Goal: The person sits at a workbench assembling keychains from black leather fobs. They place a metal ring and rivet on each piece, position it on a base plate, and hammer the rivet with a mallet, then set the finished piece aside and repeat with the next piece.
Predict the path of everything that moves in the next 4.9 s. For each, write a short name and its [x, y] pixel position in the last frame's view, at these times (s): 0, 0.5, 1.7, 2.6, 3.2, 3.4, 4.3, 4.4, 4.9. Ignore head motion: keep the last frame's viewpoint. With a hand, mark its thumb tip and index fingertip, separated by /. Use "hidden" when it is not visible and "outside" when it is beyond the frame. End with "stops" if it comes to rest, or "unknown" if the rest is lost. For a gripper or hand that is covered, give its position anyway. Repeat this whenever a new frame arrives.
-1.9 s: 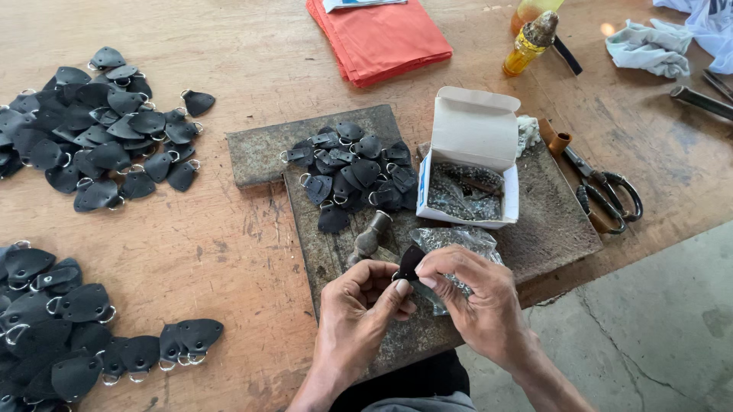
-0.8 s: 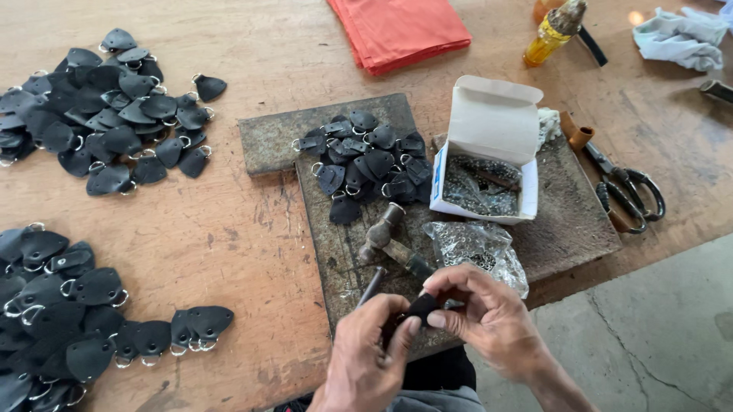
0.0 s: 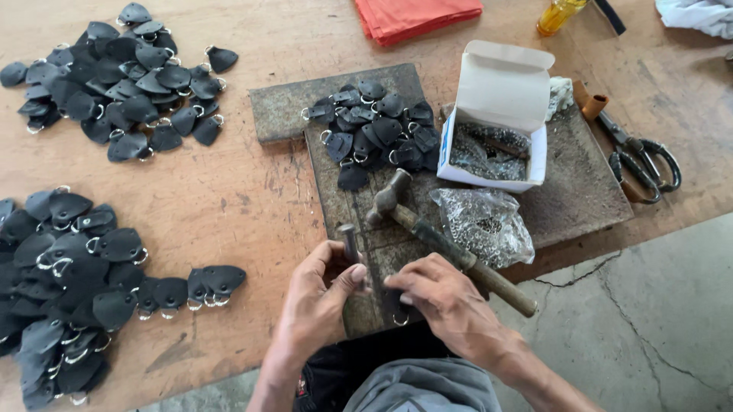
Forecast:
black leather fob with D-ring: [400, 304] [406, 309] [404, 334] [406, 338] [401, 325] [403, 320] [429, 286] [428, 282] [391, 265]
ball-peen hammer with wooden handle: [441, 244] [441, 244] [440, 243] outside [452, 256] [444, 250] stops
steel rivet-setting punch rod: [349, 245] [384, 301] [403, 337] [408, 342] [378, 306] [381, 292] [391, 246] [391, 246] [387, 238]
left hand: [364, 265]/[364, 259] [402, 323]/[393, 316] [402, 356]/[402, 339] [403, 369]/[400, 351] [389, 336]/[381, 329] [394, 317]/[381, 316] [393, 255]/[383, 248] [392, 256]/[382, 248] [359, 270]/[367, 236]
right hand: [406, 300]/[390, 283] [416, 349]/[408, 340] [409, 259]/[423, 241] outside [425, 273]/[425, 232] [421, 277]/[426, 230] [436, 290]/[443, 284] [436, 284]/[440, 275] [391, 270]/[390, 252]

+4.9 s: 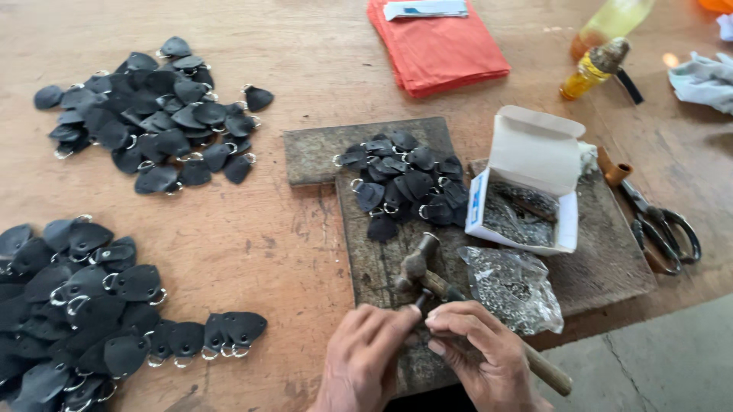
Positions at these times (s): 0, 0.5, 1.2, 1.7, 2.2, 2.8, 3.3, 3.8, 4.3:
black leather fob with D-ring: [420, 326] [267, 320] stops
black leather fob with D-ring: [381, 228] [381, 228] [383, 221] [377, 239] [442, 304] [488, 345] [494, 346] [483, 280] [474, 263]
black leather fob with D-ring: [369, 196] [369, 196] [365, 203] [352, 208] stops
steel rivet-setting punch rod: [421, 301] [402, 329] [411, 317] stops
left hand: [401, 342]/[413, 308] [264, 318]/[245, 286] [370, 238]/[392, 198] [384, 242]/[386, 230] [451, 306]/[454, 292] [487, 336]/[506, 326] [480, 334]/[511, 322] [500, 274]/[496, 267] [491, 262]/[487, 258]
right hand: [433, 343]/[433, 325] [407, 321]/[404, 309] [532, 294]/[522, 283] [531, 287]/[529, 279] [536, 288]/[533, 281] [529, 333]/[527, 327] [516, 330]/[526, 307] [566, 238]/[566, 228] [536, 205]/[534, 206]

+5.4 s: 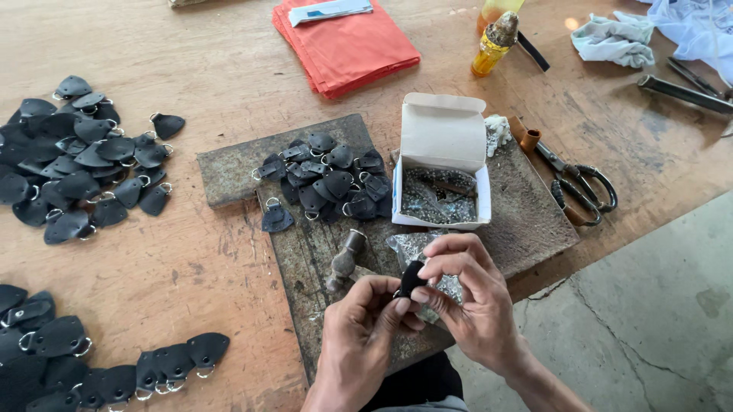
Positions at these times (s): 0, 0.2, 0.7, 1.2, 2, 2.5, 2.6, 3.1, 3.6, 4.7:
black leather fob with D-ring: [411, 279] [412, 292] [396, 342] [393, 336] [365, 376] [373, 395] [373, 398] outside outside outside
ball-peen hammer with wooden handle: [364, 274] [364, 274] [364, 274] [364, 274] [364, 274] [364, 274] [364, 274] [364, 274] [412, 390] outside
steel rivet-setting punch rod: [346, 315] [346, 315] [346, 315] [345, 303] [337, 343] [353, 361] [352, 366] [361, 381] [375, 401] [350, 391]
left hand: [405, 301]/[407, 292] [413, 318]/[404, 301] [390, 354]/[379, 341] [374, 344]/[356, 331] [351, 374]/[349, 365] [363, 399]/[356, 395] [363, 404]/[356, 400] outside outside outside
right hand: [415, 295]/[425, 277] [415, 309]/[424, 287] [409, 351]/[410, 331] [401, 341]/[395, 320] outside/[367, 394] outside outside outside/[392, 403] [373, 336]/[389, 315] outside

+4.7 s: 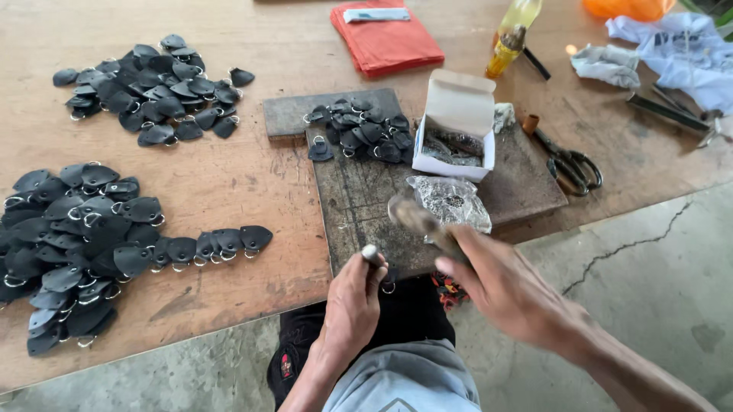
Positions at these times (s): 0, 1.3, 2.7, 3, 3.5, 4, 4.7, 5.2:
black leather fob with D-ring: [388, 277] [402, 237] [282, 220] stops
black leather fob with D-ring: [320, 151] [320, 151] [319, 152] [342, 164] [380, 190] [386, 198] stops
ball-peen hammer with wooden handle: [452, 246] [414, 204] stops
steel rivet-setting punch rod: [373, 257] [379, 193] [373, 196] [373, 196] [373, 196] hidden hidden hidden
left hand: [383, 270]/[381, 262] [383, 224]/[381, 191] [330, 135]/[325, 124] [351, 140]/[349, 135] [378, 172]/[382, 160] [382, 178]/[383, 175] stops
right hand: [445, 270]/[451, 252] [408, 234]/[412, 226] [408, 219]/[409, 212] [460, 186]/[461, 183] [453, 184]/[453, 181] [451, 183]/[450, 177] stops

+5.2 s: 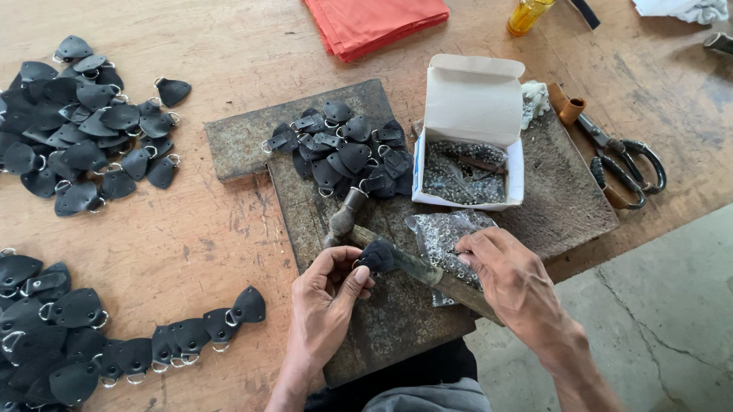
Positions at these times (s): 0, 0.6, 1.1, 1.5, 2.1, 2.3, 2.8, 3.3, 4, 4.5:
black leather fob with D-ring: [377, 256] [377, 255] [391, 261] [399, 269] [424, 310] [420, 277] [421, 243] [411, 239] [403, 270] [406, 278]
left hand: [365, 267]/[365, 256] [363, 267]/[366, 246] [382, 274]/[384, 259] [393, 287]/[396, 270] [413, 302]/[418, 292] [411, 289]/[411, 279] [406, 260]/[411, 251] [400, 258]/[402, 251] [396, 283]/[399, 277] [400, 297]/[407, 286]
right hand: [461, 260]/[458, 247] [458, 258]/[459, 252] [432, 282]/[428, 278] [407, 282]/[407, 276] [421, 315]/[425, 292] [449, 280]/[444, 254] [472, 168]/[473, 172] [475, 156]/[474, 160] [429, 297]/[429, 291] [420, 295]/[415, 284]

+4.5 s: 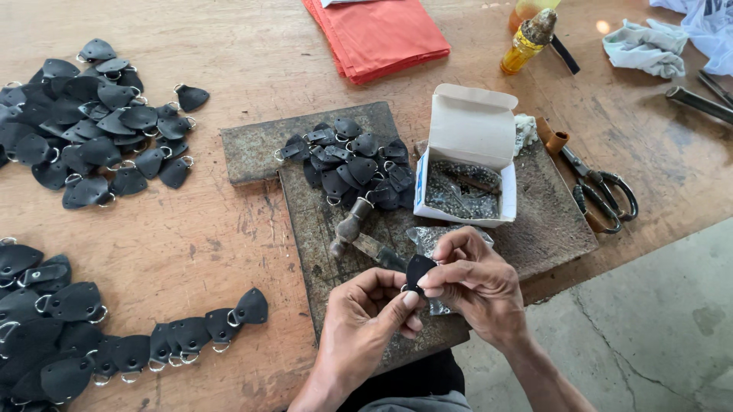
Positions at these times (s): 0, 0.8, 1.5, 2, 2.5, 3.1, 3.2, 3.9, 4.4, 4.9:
black leather fob with D-ring: [420, 274] [417, 282] [422, 297] [408, 340] [396, 330] [390, 343] [386, 355] [387, 388] [388, 399] outside
ball-peen hammer with wooden handle: [392, 260] [392, 260] [392, 260] [392, 260] [392, 260] [392, 260] [392, 260] [392, 260] [392, 260] [416, 273]
steel rivet-setting punch rod: hidden hidden [359, 290] [359, 290] [364, 291] [350, 335] [366, 342] [373, 410] outside outside
left hand: [411, 294]/[416, 285] [412, 306]/[416, 299] [420, 329]/[412, 311] [404, 357]/[395, 342] [360, 326]/[347, 300] [377, 344]/[370, 322] [386, 342]/[379, 330] [382, 386]/[378, 382] [385, 401]/[382, 389] outside/[386, 395]
right hand: [428, 294]/[426, 282] [423, 305]/[421, 294] [425, 312]/[440, 288] [413, 348]/[415, 333] [401, 326]/[390, 312] [396, 391]/[392, 365] [393, 393]/[391, 372] outside/[392, 409] outside/[389, 408] [372, 295]/[390, 266]

